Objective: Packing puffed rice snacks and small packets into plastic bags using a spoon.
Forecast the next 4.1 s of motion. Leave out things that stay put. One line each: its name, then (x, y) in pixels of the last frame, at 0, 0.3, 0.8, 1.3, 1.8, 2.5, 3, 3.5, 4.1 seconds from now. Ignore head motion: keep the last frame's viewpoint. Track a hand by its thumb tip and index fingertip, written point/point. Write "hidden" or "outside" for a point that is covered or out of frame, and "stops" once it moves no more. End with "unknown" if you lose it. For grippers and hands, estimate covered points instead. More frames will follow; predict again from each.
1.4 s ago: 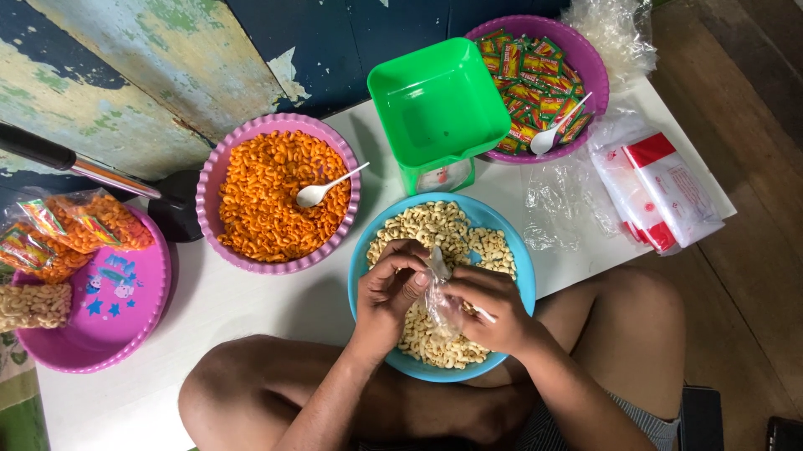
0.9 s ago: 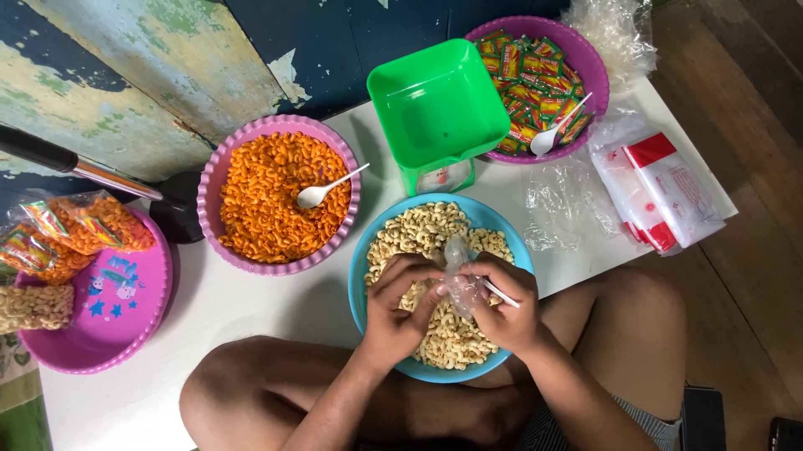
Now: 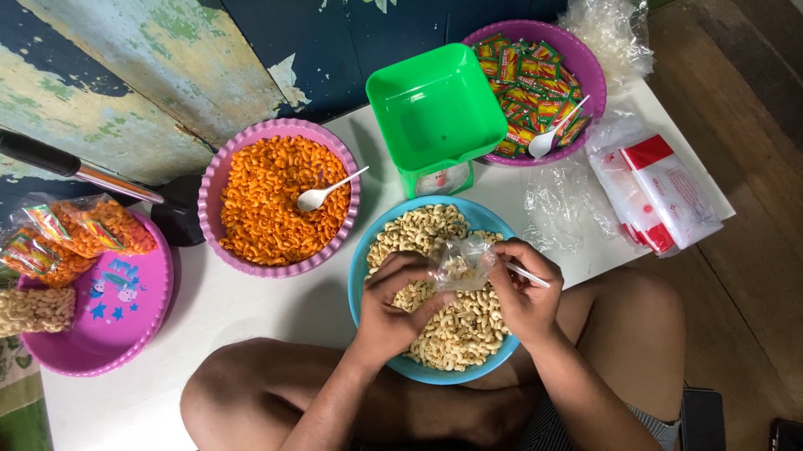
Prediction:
small clear plastic bag: (462, 263) (434, 243) (402, 237) (410, 239) (443, 256) (465, 280) (499, 276) (519, 283) (512, 279)
white plastic spoon: (521, 272) (506, 252) (449, 273) (444, 274) (431, 294) hidden hidden hidden hidden
left hand: (455, 292)/(444, 275) (419, 267)/(417, 267) (386, 256)/(388, 254) (397, 263)/(395, 263) (417, 273)/(417, 273) (438, 287)/(450, 276) (485, 284)/(488, 254) (512, 269)/(508, 266) (490, 279)/(490, 279)
right hand: (489, 258)/(489, 254) (490, 246)/(486, 234) (433, 304)/(413, 302) (401, 335)/(399, 316) (475, 267)/(474, 236) (494, 275)/(486, 270) (525, 270)/(533, 263) (551, 275)/(531, 262) (536, 268)/(526, 255)

